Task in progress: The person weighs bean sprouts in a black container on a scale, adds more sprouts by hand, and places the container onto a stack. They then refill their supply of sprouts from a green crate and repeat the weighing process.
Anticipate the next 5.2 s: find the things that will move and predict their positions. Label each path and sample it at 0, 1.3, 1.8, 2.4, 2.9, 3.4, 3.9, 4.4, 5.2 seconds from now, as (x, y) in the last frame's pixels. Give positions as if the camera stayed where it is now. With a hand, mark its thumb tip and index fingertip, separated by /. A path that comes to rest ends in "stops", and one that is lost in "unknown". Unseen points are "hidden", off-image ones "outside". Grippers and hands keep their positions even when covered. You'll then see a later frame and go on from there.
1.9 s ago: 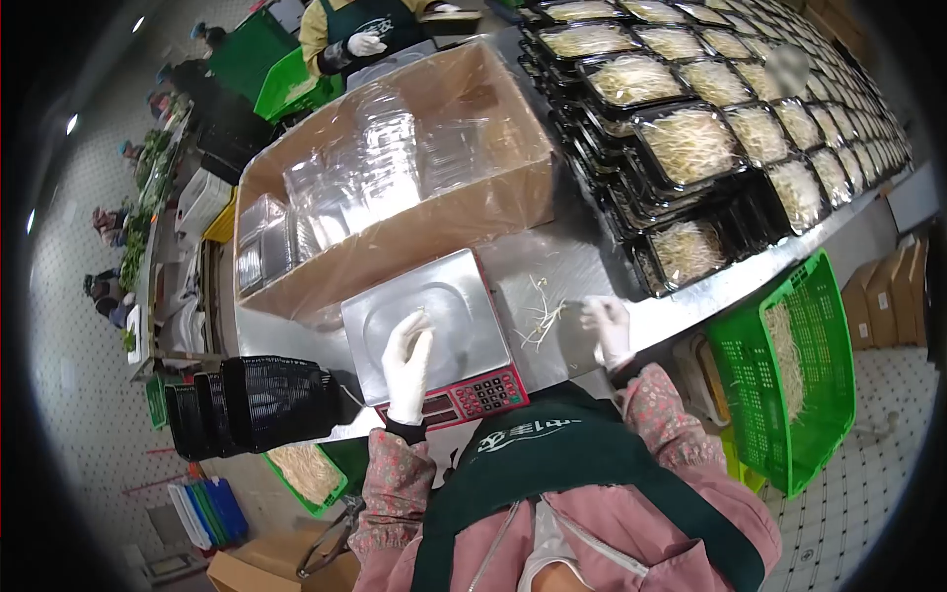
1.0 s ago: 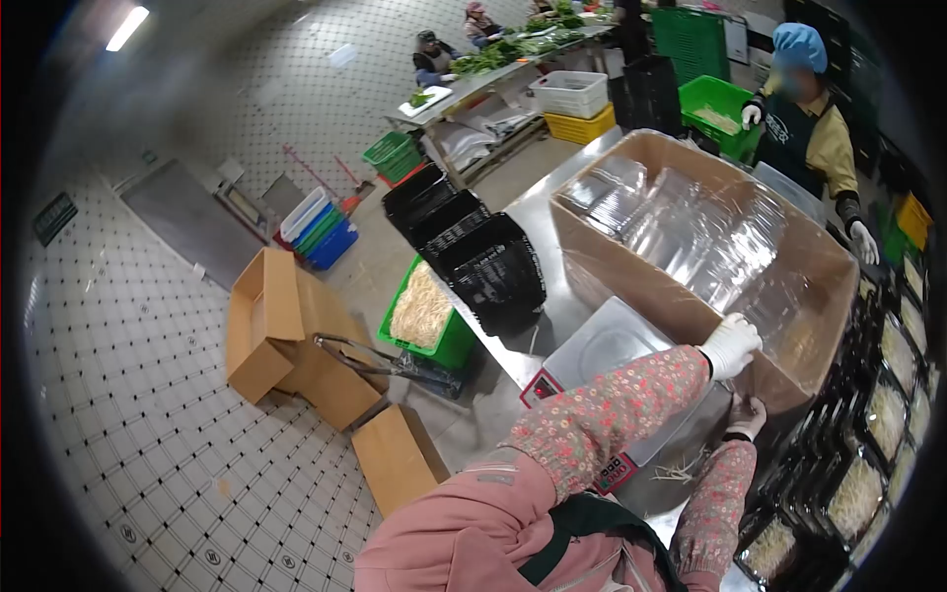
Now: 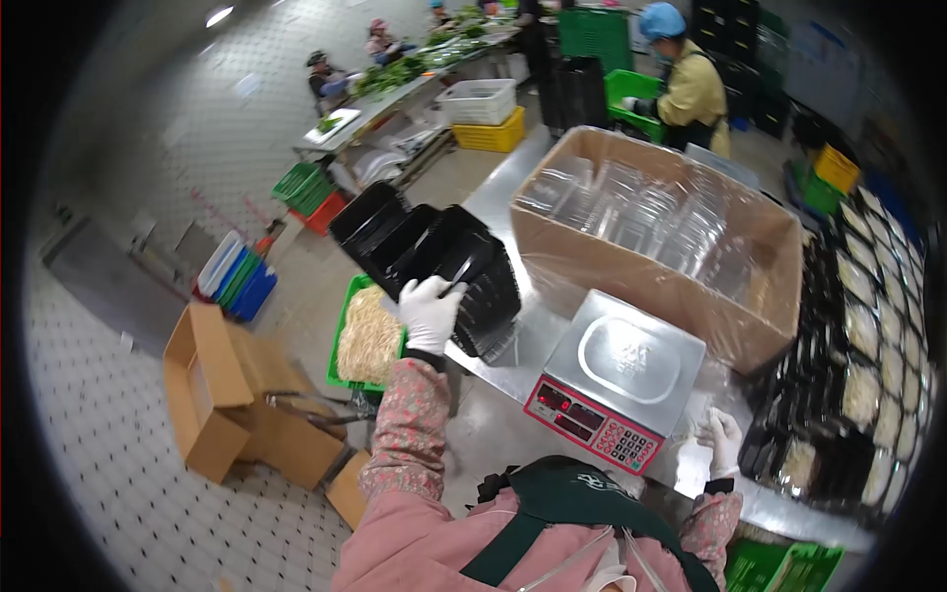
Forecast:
black plastic tray: (476, 289) (731, 468) stops
left hand: (461, 288)/(449, 290) outside/(773, 591) outside outside (765, 577)/(781, 567) (754, 584)/(758, 577) outside outside outside
right hand: (714, 416)/(712, 412) outside outside outside (767, 586)/(772, 589) outside outside outside outside

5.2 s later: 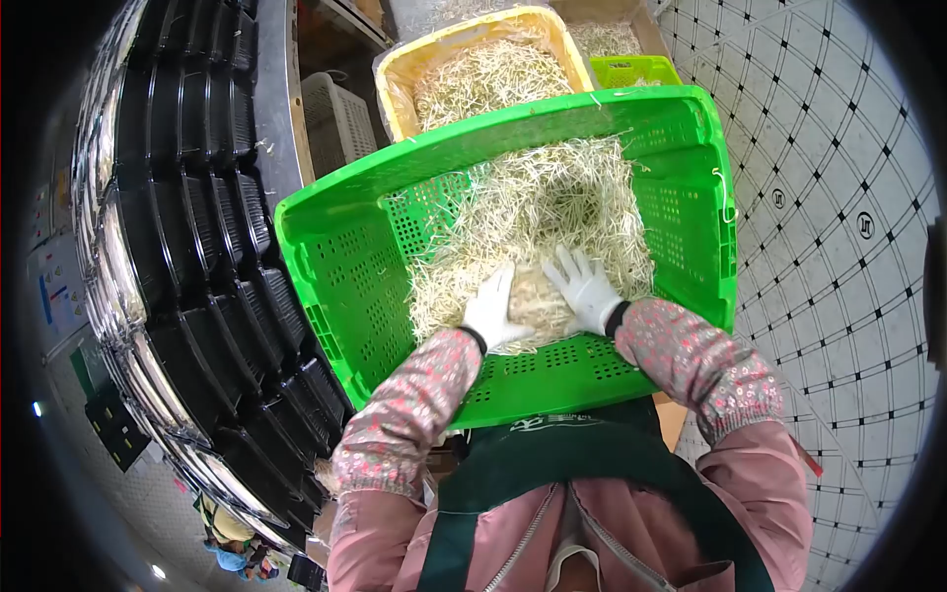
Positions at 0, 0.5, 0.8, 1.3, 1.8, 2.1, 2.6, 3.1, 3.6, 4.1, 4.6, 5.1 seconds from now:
black plastic tray: (394, 503) (394, 503) (394, 503) (394, 503) (394, 503) (394, 503) (394, 503) (394, 503) (394, 503) (394, 503) (395, 473) outside
large handful of bean sprouts: hidden hidden hidden hidden hidden hidden hidden (497, 298) (510, 278) (522, 257) (525, 283) (374, 547)
left hand: (529, 325)/(510, 269) (508, 342)/(488, 275) (506, 316)/(495, 278) (513, 350)/(523, 300) (541, 281)/(525, 224) (518, 292)/(508, 269) (510, 305)/(498, 263) (442, 372)/(434, 337) (402, 456)/(394, 429) (388, 529)/(370, 532) (395, 500)/(398, 497) outside
right hand: (568, 319)/(548, 261) (559, 322)/(524, 259) (552, 286)/(531, 252) (561, 237)/(549, 198) (580, 265)/(568, 221) (604, 219)/(595, 212) (546, 238)/(523, 200) (522, 334)/(501, 263) (530, 307)/(511, 240) (537, 287)/(521, 256) (534, 319)/(515, 270) (398, 541)/(367, 542)

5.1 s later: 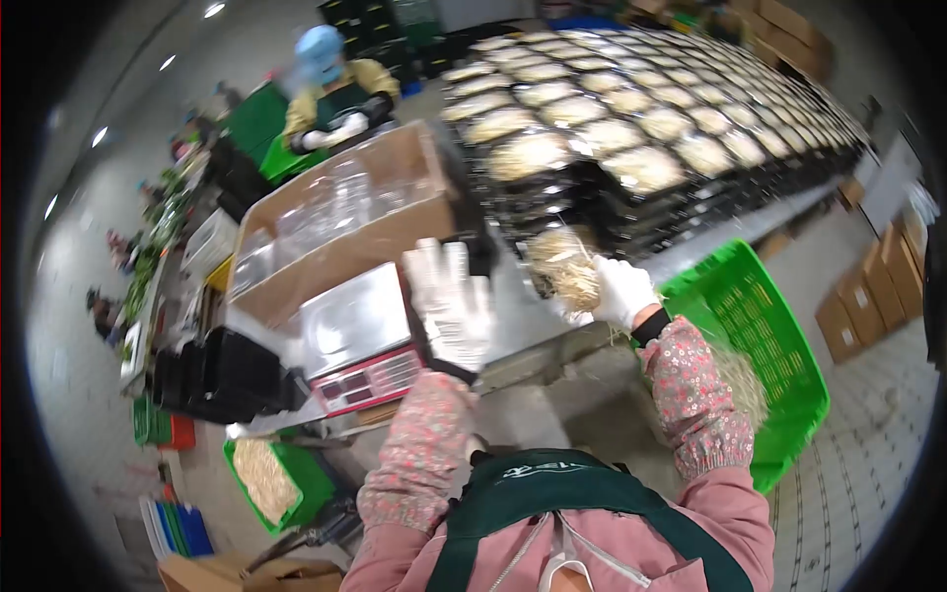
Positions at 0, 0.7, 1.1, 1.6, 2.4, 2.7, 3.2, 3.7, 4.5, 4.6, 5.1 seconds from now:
black plastic tray: (465, 259) (351, 308) (350, 312) (359, 305) (354, 306) (363, 303) (359, 303) (359, 302) (349, 315) stops
large handful of bean sprouts: (567, 275) (349, 306) (350, 314) (362, 301) (354, 308) (363, 303) (357, 308) (368, 304) (359, 315) (357, 314) (349, 321)
left hand: (472, 279)/(452, 245) (327, 322)/(308, 300) (343, 318)/(333, 293) (347, 306)/(341, 291) (287, 324)/(283, 320) (335, 313)/(328, 298) (342, 312)/(339, 297) (361, 307)/(355, 286) (344, 312)/(336, 293) (339, 310)/(331, 292) (271, 347)/(269, 334)
right hand: (594, 305)/(600, 269) (346, 335)/(331, 311) (352, 332)/(345, 304) (391, 294)/(385, 282) (414, 249)/(417, 247) (335, 270)/(332, 265) (349, 311)/(346, 302) (353, 286)/(361, 273) (451, 348)/(451, 294) (450, 331)/(450, 289) (450, 307)/(455, 306)

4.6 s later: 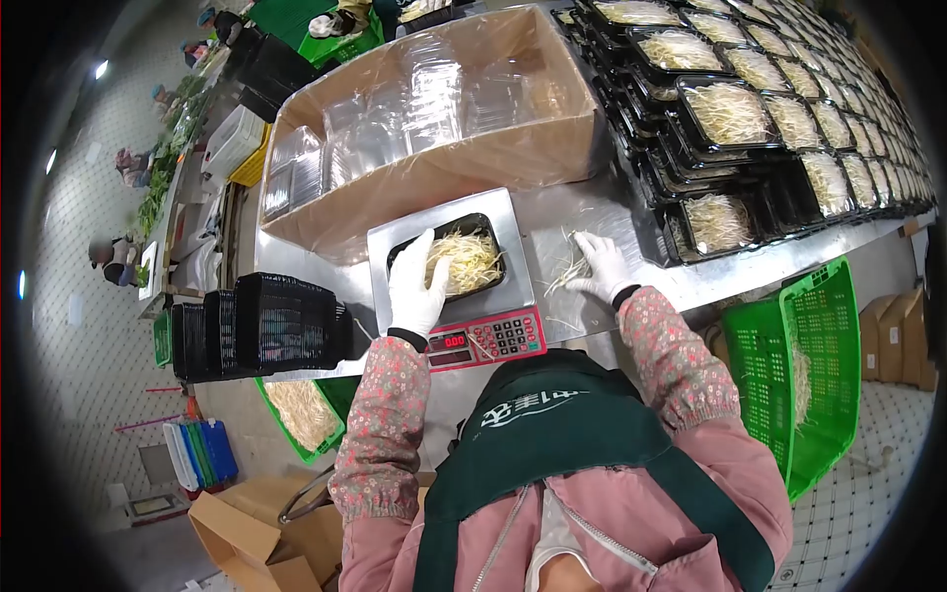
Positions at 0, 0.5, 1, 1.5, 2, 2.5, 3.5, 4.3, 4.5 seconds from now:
small handful of bean sprouts: hidden hidden hidden hidden hidden hidden hidden (795, 381) (816, 355)
few loose bean sprouts: (567, 272) (568, 256) (432, 253) hidden hidden hidden hidden hidden hidden
left hand: (444, 263)/(430, 235) (339, 317)/(334, 298) (346, 319)/(342, 299) (373, 295)/(356, 269) (436, 273)/(427, 244) (433, 265)/(426, 239) (747, 258)/(746, 244) (700, 255)/(698, 241) (655, 258)/(661, 240)
right hand: (572, 286)/(578, 234) (577, 258)/(581, 257) (454, 260)/(447, 249) (494, 209)/(487, 194) (447, 258)/(449, 230) (442, 283)/(452, 240) (767, 386)/(789, 378) (790, 385)/(798, 381) (809, 365)/(815, 356)

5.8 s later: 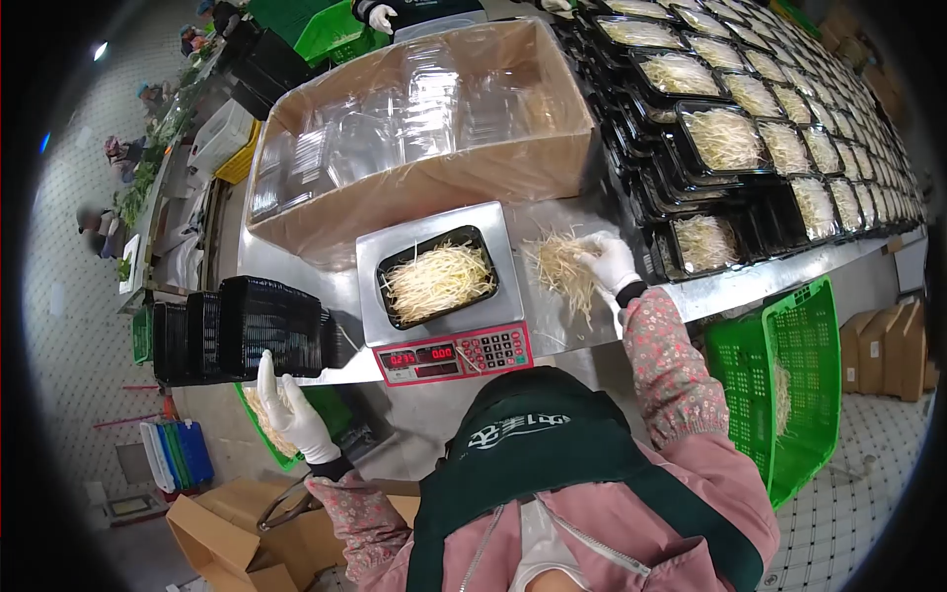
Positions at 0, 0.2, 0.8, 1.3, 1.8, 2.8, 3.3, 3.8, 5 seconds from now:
large handful of bean sprouts: (436, 280) (436, 280) (436, 280) (436, 280) (445, 278) (438, 280) (415, 289) (432, 281) (444, 275)
small handful of bean sprouts: (562, 266) (561, 265) (586, 265) stops
left hand: (285, 379)/(265, 357) (307, 369)/(292, 348) (348, 333)/(336, 311) (350, 309)/(346, 285) (419, 290)/(414, 265) (409, 281)/(411, 270) (373, 291)/(360, 258) (404, 290)/(383, 254) (443, 271)/(425, 239)
right hand: (577, 257)/(581, 245) (574, 276)/(584, 234) (599, 266)/(602, 253) (548, 228)/(545, 212) (466, 258)/(459, 246) (516, 270)/(509, 261) (427, 280)/(422, 268) (455, 242)/(444, 218) (436, 119)/(443, 112)

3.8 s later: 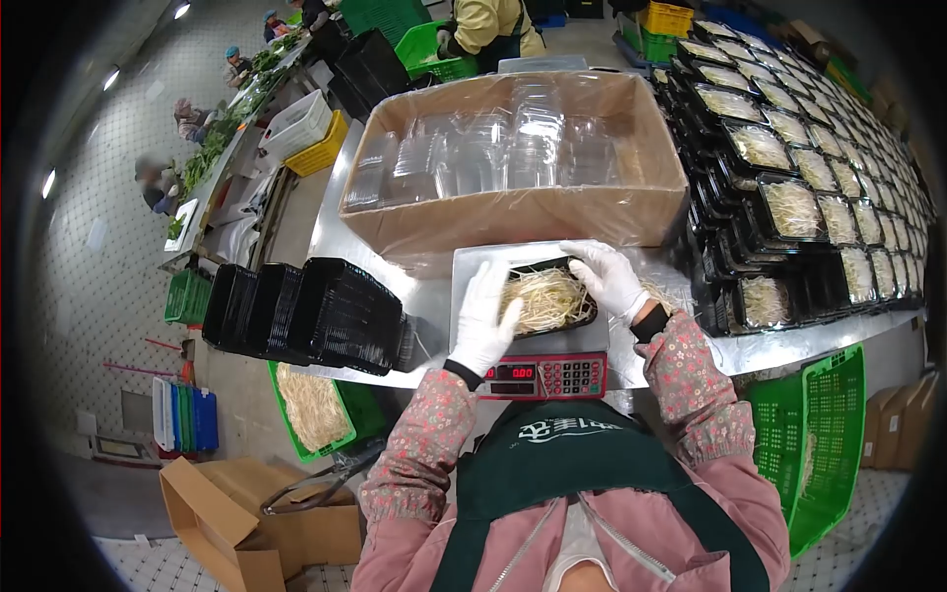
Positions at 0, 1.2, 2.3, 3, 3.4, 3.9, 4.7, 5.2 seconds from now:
black plastic tray: (543, 297) (539, 298) (537, 303) (585, 311) (666, 324) (744, 355) (780, 293) (780, 293)
black plastic tray: hidden hidden hidden hidden hidden hidden (367, 320) (361, 208)
clear plastic lid: hidden (550, 159) (537, 301) (586, 309) (668, 323) (745, 355) (780, 292) (780, 292)
large handful of bean sprouts: (543, 299) (551, 297) (536, 304) (584, 312) (665, 324) (743, 357) (780, 293) (780, 293)
left hand: (517, 303)/(504, 265) (552, 293)/(539, 260) (486, 286)/(487, 281) (539, 331)/(528, 322) (622, 322)/(617, 311) (708, 320)/(708, 285) (336, 315)/(330, 310) (381, 265)/(368, 260)
right hand: (572, 267)/(565, 244) (550, 153)/(556, 148) (570, 263)/(569, 266) (626, 354)/(640, 350) (692, 374)/(699, 380) (774, 356)/(779, 351) (741, 339)/(735, 337) (691, 345)/(688, 345)

